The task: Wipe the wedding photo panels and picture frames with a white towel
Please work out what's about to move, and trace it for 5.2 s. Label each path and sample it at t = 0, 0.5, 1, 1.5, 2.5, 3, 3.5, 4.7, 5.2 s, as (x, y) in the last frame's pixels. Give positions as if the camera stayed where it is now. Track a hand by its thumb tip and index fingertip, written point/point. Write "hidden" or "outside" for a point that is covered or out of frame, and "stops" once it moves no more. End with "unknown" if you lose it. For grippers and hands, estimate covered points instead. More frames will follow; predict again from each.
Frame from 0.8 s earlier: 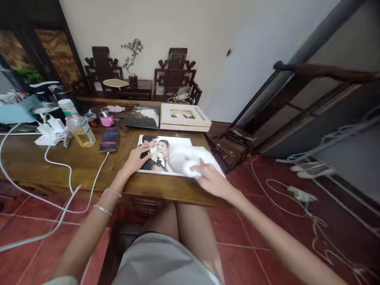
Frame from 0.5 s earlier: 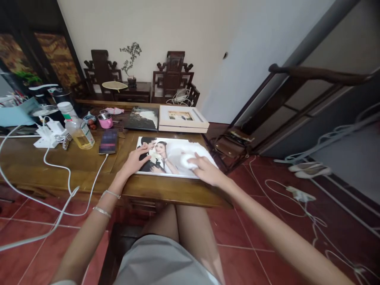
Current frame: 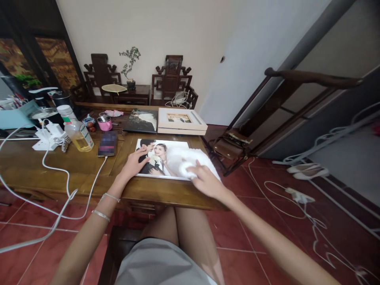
white towel: (190, 164) (183, 148) (184, 170) (182, 159) (175, 168) (166, 156) hidden (149, 139) (188, 145)
right hand: (194, 177)/(182, 175) (183, 150)/(176, 151) (195, 189)/(183, 190) (182, 173)/(171, 170) (180, 184)/(168, 183) (166, 170)/(156, 167) unknown

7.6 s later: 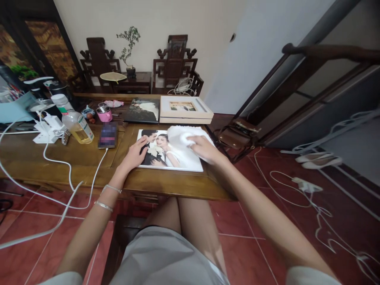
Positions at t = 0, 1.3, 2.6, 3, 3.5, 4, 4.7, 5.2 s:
white towel: (187, 140) (188, 157) (184, 147) (182, 164) (163, 149) (185, 149) (186, 133) (190, 160)
left hand: (147, 147)/(150, 140) (147, 147)/(151, 139) (147, 148)/(151, 140) (146, 148)/(150, 140) (143, 141)/(144, 131) (150, 150)/(152, 142) stops
right hand: (190, 146)/(182, 146) (193, 172)/(179, 170) (176, 159)/(168, 156) (187, 182)/(174, 180) (161, 164)/(152, 160) (183, 160)/(173, 161) (185, 136)/(178, 133) (197, 177)/(186, 178)

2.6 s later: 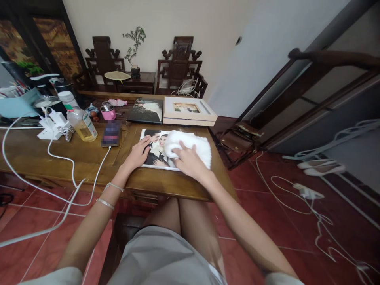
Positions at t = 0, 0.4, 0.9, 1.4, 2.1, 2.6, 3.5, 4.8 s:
white towel: (188, 148) (184, 165) (166, 149) (188, 150) (189, 134) (193, 161) (194, 157) (193, 143)
left hand: (150, 147)/(154, 140) (149, 147)/(154, 139) (146, 140)/(148, 130) (153, 149)/(155, 142) (153, 149)/(155, 142) (153, 149)/(155, 143) (153, 149)/(152, 140) (153, 150)/(152, 140)
right hand: (178, 160)/(171, 156) (189, 183)/(176, 181) (163, 164)/(155, 160) (186, 161)/(176, 161) (188, 137)/(181, 134) (200, 178)/(189, 179) (204, 173)/(193, 175) (194, 147)/(187, 147)

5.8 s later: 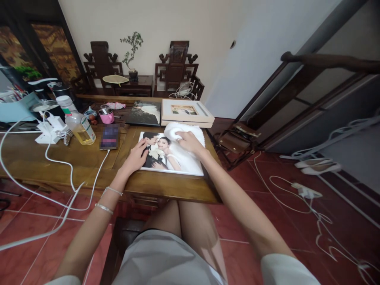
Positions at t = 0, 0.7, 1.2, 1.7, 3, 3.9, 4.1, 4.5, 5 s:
white towel: (183, 135) (185, 141) (174, 164) (180, 135) (187, 166) (192, 152) (193, 149) (191, 156) (193, 150)
right hand: (179, 141)/(173, 142) (182, 151)/(174, 151) (175, 179)/(162, 178) (174, 142)/(166, 142) (191, 181)/(178, 180) unknown

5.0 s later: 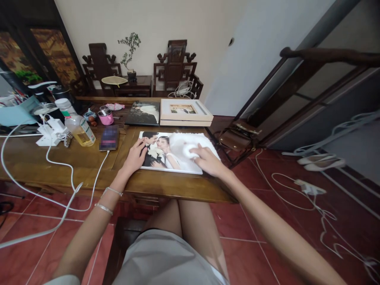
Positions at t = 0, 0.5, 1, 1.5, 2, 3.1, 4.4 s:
white towel: (192, 149) (189, 144) (192, 162) (187, 137) (190, 167) (183, 140) (165, 165)
right hand: (194, 158)/(186, 160) (191, 150)/(184, 150) (197, 178)/(188, 180) (185, 143)/(178, 142) (197, 187)/(186, 188) (179, 148)/(172, 148) (171, 187)/(159, 187)

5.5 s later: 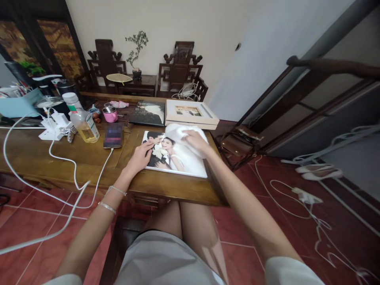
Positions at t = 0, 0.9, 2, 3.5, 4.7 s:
white towel: (184, 137) (193, 136) (188, 147) (189, 138) (159, 133)
right hand: (183, 139)/(176, 137) (192, 144)/(186, 144) (185, 159)/(176, 158) (180, 144)/(173, 142) (156, 138)/(150, 140)

